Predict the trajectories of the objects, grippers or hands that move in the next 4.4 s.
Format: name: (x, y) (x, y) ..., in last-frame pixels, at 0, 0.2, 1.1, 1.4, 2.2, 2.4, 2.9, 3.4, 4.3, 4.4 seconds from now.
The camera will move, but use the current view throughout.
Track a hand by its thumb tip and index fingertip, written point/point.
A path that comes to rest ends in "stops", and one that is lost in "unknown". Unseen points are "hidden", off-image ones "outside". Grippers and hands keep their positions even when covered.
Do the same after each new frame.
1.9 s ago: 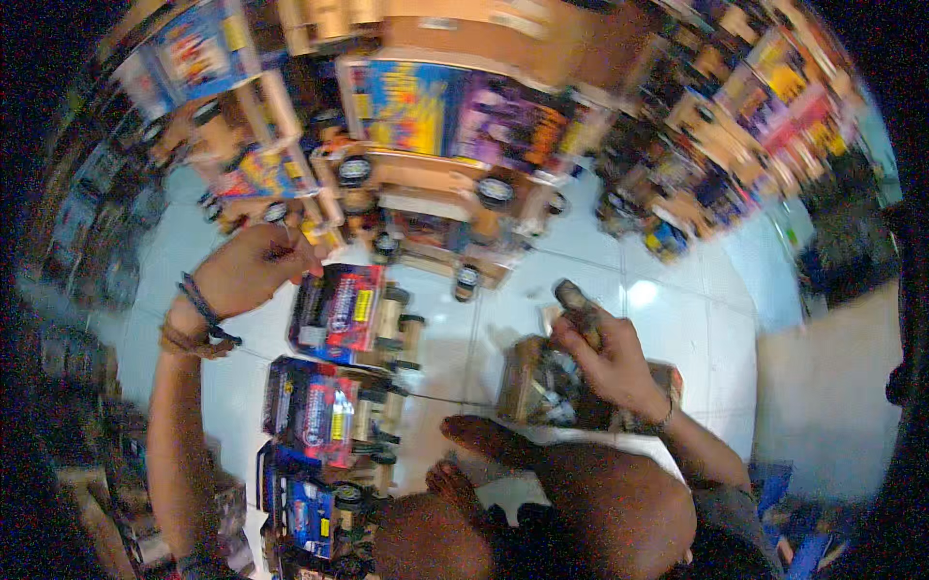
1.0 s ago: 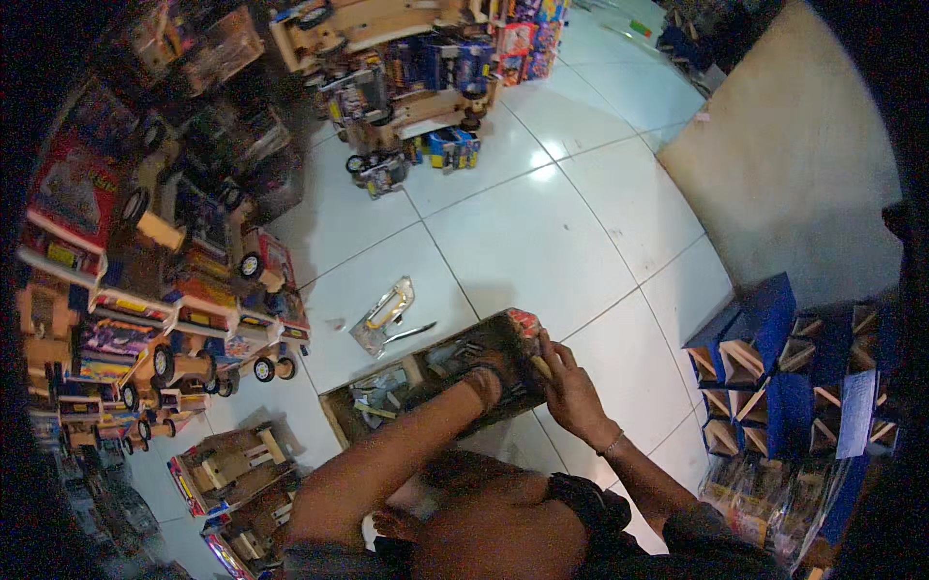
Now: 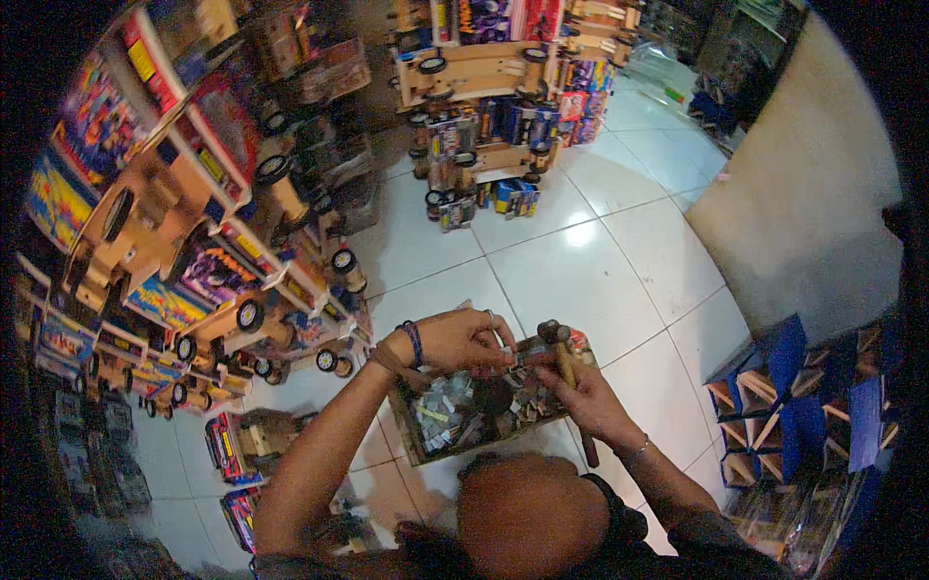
wooden-handled hammer: (569, 380) (563, 370) (593, 387) (587, 388) (360, 371) (330, 397) (275, 410) (521, 319) (547, 412) (547, 412)
small white toy mirror piece: hidden hidden hidden hidden (221, 439) (205, 443) (201, 442) (463, 374) hidden hidden
left hand: (512, 365)/(513, 356) (488, 366)/(487, 365) (479, 403)/(471, 400) (473, 394)/(454, 398) (210, 438)/(223, 431) (200, 452)/(206, 434) (196, 452)/(202, 432) (465, 387)/(458, 369) (481, 405)/(480, 400) (481, 404)/(480, 399)
right hand: (543, 372)/(535, 363) (534, 362)/(533, 359) (577, 392)/(581, 378) (578, 399)/(575, 378) (335, 391)/(341, 363) (333, 430)/(338, 419) (278, 440)/(289, 429) (508, 340)/(518, 339) (555, 438)/(560, 420) (555, 438)/(558, 418)

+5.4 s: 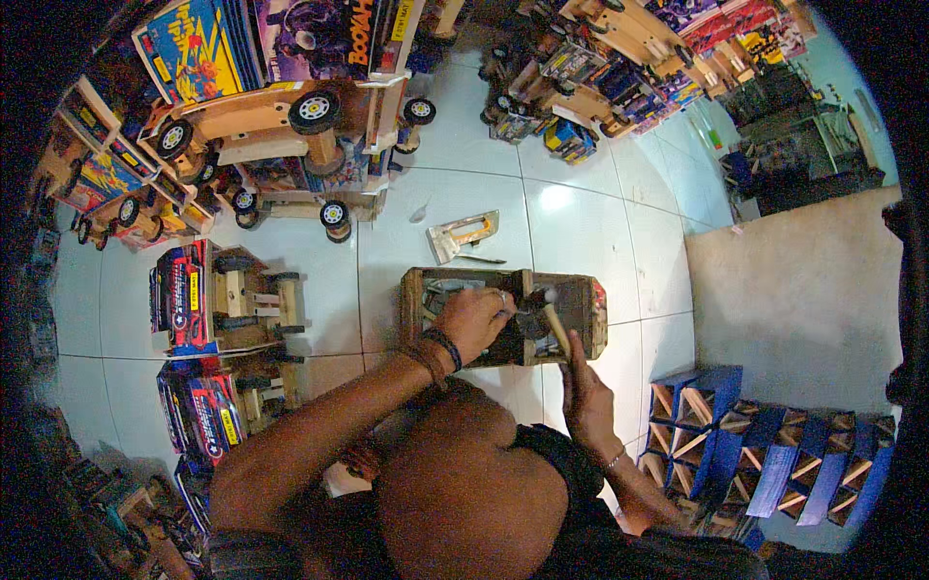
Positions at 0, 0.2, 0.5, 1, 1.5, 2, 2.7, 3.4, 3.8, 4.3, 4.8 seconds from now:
wooden-handled hammer: (562, 336) (579, 341) (570, 339) (557, 344) (559, 346) (592, 327) (566, 280) (413, 239) (336, 256) (340, 261) (332, 252)
small white toy mirror piece: hidden hidden hidden hidden hidden hidden hidden hidden (169, 250) (184, 233) (186, 237)
left hand: (511, 310)/(507, 309) (512, 310)/(506, 309) (513, 312)/(509, 310) (505, 321)/(511, 311) (504, 328)/(518, 315) (510, 314)/(525, 298) (475, 268)/(482, 243) (162, 248)/(175, 209) (160, 254)/(166, 245) (175, 250)/(179, 248) (179, 247)/(184, 247)
right hand: (569, 372)/(583, 332) (569, 376)/(582, 336) (571, 373)/(587, 333) (562, 381)/(572, 339) (561, 383)/(574, 339) (581, 355)/(598, 326) (555, 305)/(565, 278) (409, 269)/(409, 240) (335, 299)/(333, 264) (346, 299)/(341, 275) (346, 290)/(343, 264)

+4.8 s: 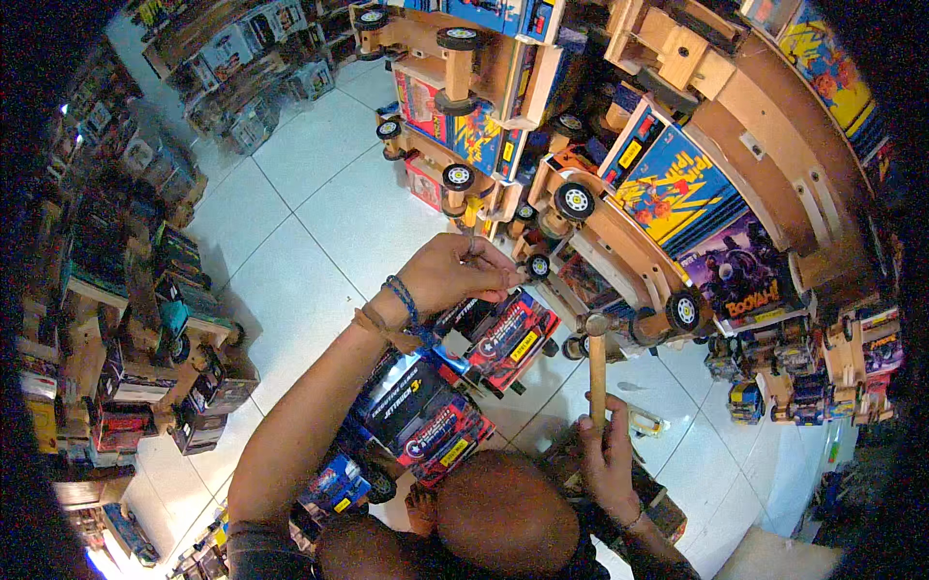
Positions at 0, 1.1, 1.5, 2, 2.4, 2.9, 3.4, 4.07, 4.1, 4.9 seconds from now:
wooden-handled hammer: (597, 389) (570, 335) (570, 335) (600, 328) (582, 331) (662, 419) (653, 468) (662, 465) (662, 465) (671, 466)
small white toy mirror piece: (520, 275) hidden hidden (511, 278) (501, 268) hidden hidden hidden hidden hidden
left hand: (512, 279)/(505, 276) (511, 279)/(511, 273) (510, 279)/(512, 275) (516, 280)/(513, 274) (498, 267)/(493, 256) (611, 432)/(608, 421) (584, 476)/(587, 466) (589, 469)/(581, 463) (588, 468)/(581, 463) (591, 484)/(598, 476)
right hand: (586, 422)/(593, 400) (602, 381)/(592, 330) (605, 388)/(587, 334) (596, 370)/(616, 317) (572, 372)/(600, 325) (655, 445)/(663, 425) (649, 486)/(658, 472) (655, 484)/(663, 473) (655, 484)/(663, 473) (663, 486)/(671, 473)

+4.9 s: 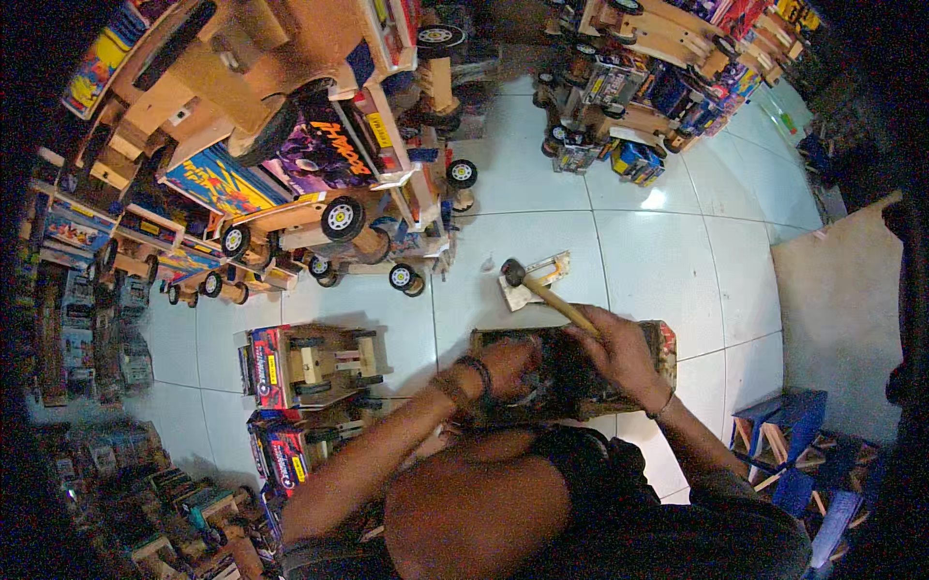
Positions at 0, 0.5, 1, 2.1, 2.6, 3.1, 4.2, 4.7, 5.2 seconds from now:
wooden-handled hammer: (563, 307) (412, 315) (281, 372) (313, 358) (365, 364) (366, 360) (336, 372) (343, 369) (325, 402)
small white toy mirror piece: hidden hidden (280, 456) (271, 420) (275, 420) stops
left hand: (533, 372)/(537, 359) (376, 422)/(371, 388) (285, 469)/(265, 439) (260, 422)/(266, 405) (265, 419)/(270, 406) (268, 415)/(275, 406) stops
right hand: (573, 332)/(573, 311) (411, 367)/(400, 351) (298, 427)/(311, 424) (322, 402)/(318, 385) (376, 405)/(375, 390) (385, 404)/(381, 393) (360, 400)/(352, 379) (369, 397)/(357, 371) (360, 419)/(316, 388)

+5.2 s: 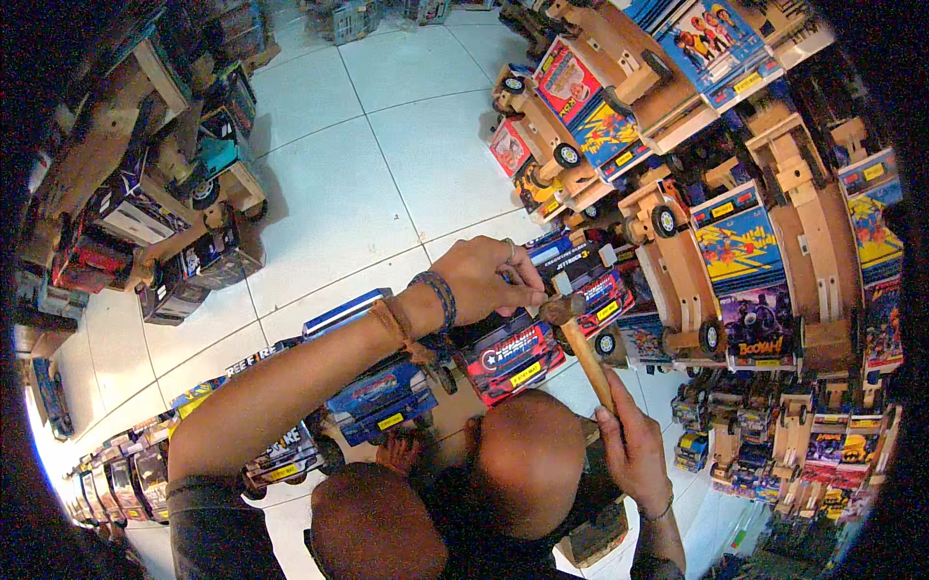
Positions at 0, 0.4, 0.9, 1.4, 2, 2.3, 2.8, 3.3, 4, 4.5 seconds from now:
wooden-handled hammer: (594, 371) (618, 372) (647, 377) (648, 427) (629, 558) (603, 556) (592, 548) (593, 549) (688, 543) (715, 466)
small white toy mirror piece: hidden hidden hidden hidden hidden hidden hidden hidden (672, 532) (704, 458)
left hand: (541, 299)/(530, 296) (543, 297)/(532, 294) (542, 297)/(533, 294) (537, 281)/(533, 270) (623, 323)/(636, 301) (636, 495)/(652, 486) (537, 501)/(547, 497) (569, 534)/(569, 529) (668, 534)/(681, 525) (690, 466)/(718, 456)
right hand: (602, 413)/(613, 364) (613, 417)/(627, 367) (625, 420)/(650, 368) (623, 448)/(644, 424) (619, 551)/(612, 550) (593, 553)/(599, 554) (587, 546)/(586, 541) (589, 547)/(590, 544) (677, 540)/(673, 529) (688, 476)/(683, 465)

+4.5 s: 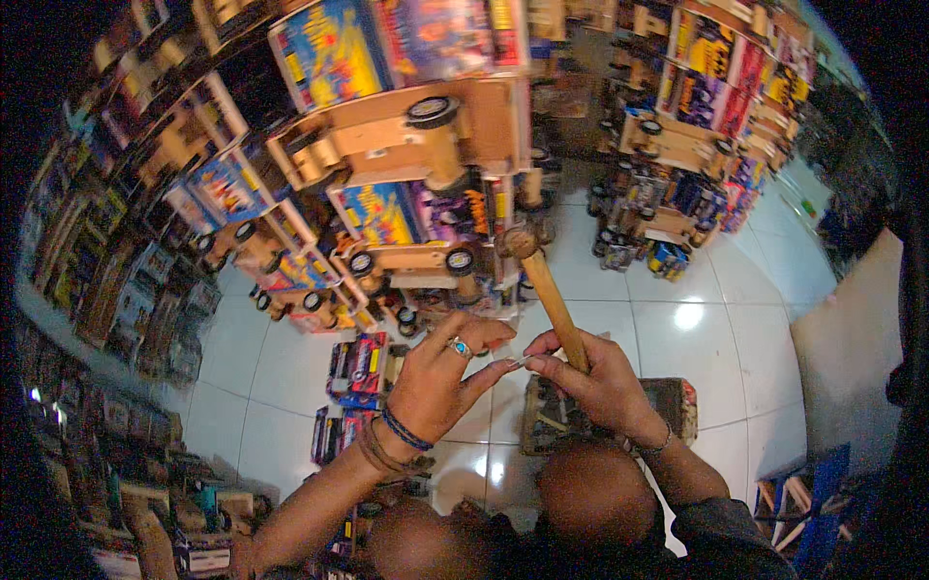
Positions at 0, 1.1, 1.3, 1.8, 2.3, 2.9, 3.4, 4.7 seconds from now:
wooden-handled hammer: (560, 319) (377, 398) (414, 372) (431, 382) (423, 392) (411, 387) (399, 395) (395, 414)
small white toy mirror piece: (504, 349) (343, 462) stops
left hand: (508, 365)/(509, 334) (334, 472)/(339, 457) (335, 464)/(342, 453) (337, 462)/(341, 452) stops
right hand: (534, 363)/(534, 356) (370, 430)/(356, 412) (410, 404)/(400, 388) (434, 414)/(422, 399) (435, 411)/(428, 399) (432, 404)/(418, 388) (429, 409)/(399, 385) (445, 409)/(387, 410)

